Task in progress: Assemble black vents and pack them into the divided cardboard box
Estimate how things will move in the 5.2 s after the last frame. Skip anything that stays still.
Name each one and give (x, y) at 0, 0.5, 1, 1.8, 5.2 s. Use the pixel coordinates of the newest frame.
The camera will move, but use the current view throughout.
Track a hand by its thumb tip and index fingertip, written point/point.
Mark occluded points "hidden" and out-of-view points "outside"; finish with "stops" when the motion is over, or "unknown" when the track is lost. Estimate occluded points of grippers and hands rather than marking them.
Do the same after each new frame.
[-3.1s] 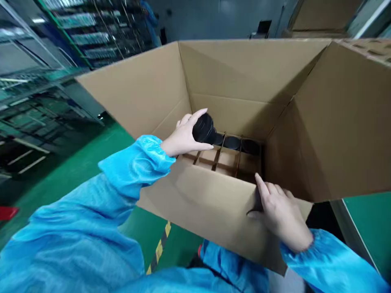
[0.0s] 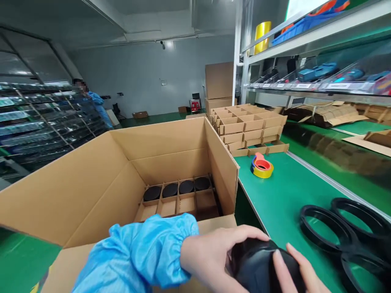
assembled black round vent: (264, 267) (221, 240) (201, 178) hidden hidden
left hand: outside/(267, 239) (217, 280)/(235, 218) (202, 188)/(198, 170) (213, 208)/(214, 197) unknown

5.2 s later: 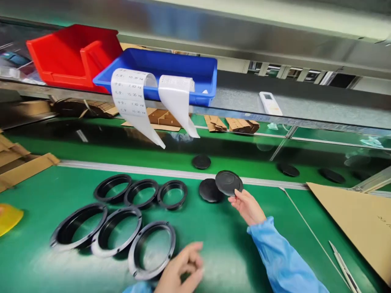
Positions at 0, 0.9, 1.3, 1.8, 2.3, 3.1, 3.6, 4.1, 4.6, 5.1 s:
black louvered vent cover: (229, 182) (172, 284) (172, 289) (168, 288) (165, 286) (191, 273) (191, 256) (196, 257) stops
black louvered vent cover: (201, 162) (201, 162) (201, 162) (201, 162) (201, 162) (201, 162) (201, 162) (201, 162) (201, 162) (184, 164)
black flanged plastic ring: (152, 250) (152, 250) (152, 250) (152, 250) (152, 250) (149, 260) (172, 277) hidden hidden hidden
left hand: (201, 269)/(202, 246) (134, 261)/(174, 242) (134, 260)/(175, 244) (134, 257)/(172, 245) (133, 252)/(172, 258) (135, 274)/(136, 270) (166, 268)/(171, 248) (158, 243)/(166, 239) (161, 243)/(166, 252) unknown
right hand: (232, 187)/(235, 192) outside/(166, 270) (193, 279)/(170, 273) outside/(173, 266) outside/(164, 269) outside/(171, 249) outside/(180, 234) (164, 275)/(177, 225) (193, 166)/(195, 166) (183, 164)/(185, 168)

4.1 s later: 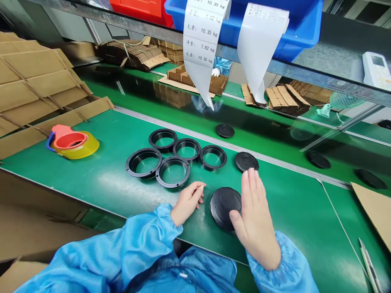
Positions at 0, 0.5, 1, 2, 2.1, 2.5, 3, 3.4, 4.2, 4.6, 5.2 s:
black louvered vent cover: (225, 130) (225, 130) (224, 129) (218, 206) (218, 203) (215, 197) (211, 190) (219, 153) (212, 159) (221, 163) (221, 163)
black louvered vent cover: (246, 161) (246, 161) (246, 161) (246, 161) (246, 161) (246, 161) (246, 161) (246, 161) (246, 161) (246, 162) (220, 194)
left hand: (204, 189)/(206, 188) (206, 189)/(207, 197) unknown
right hand: (220, 211)/(230, 180) (231, 135)/(231, 135) (226, 129)/(227, 134) (239, 201)/(216, 190) (247, 196)/(220, 187) (248, 193)/(223, 182) (208, 224)/(209, 183) (206, 171)/(213, 143) (206, 156)/(209, 143) (243, 160)/(250, 156) (231, 192)/(229, 174)

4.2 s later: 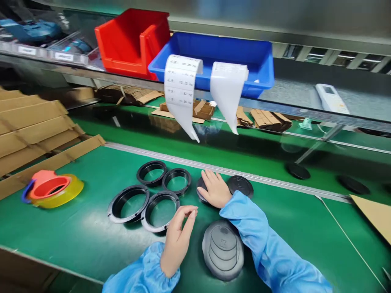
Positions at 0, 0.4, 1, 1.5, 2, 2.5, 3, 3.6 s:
black louvered vent cover: (205, 188) (215, 191) stops
black louvered vent cover: (241, 187) (241, 187) (208, 240) (199, 256) (181, 258) (150, 292) (167, 234) (152, 235)
left hand: (195, 214)/(197, 209) (207, 215)/(209, 205) (191, 210)/(210, 207) (183, 217)/(202, 215) (169, 218)/(191, 221) (149, 241)/(176, 242) (153, 251)/(160, 242) (122, 286)/(131, 265)
right hand: (198, 186)/(201, 170) (239, 184)/(246, 179) (223, 232)/(220, 208) (218, 241)/(201, 227) (205, 233)/(189, 227) outside/(154, 252) (173, 245)/(176, 200) (155, 251)/(161, 207)

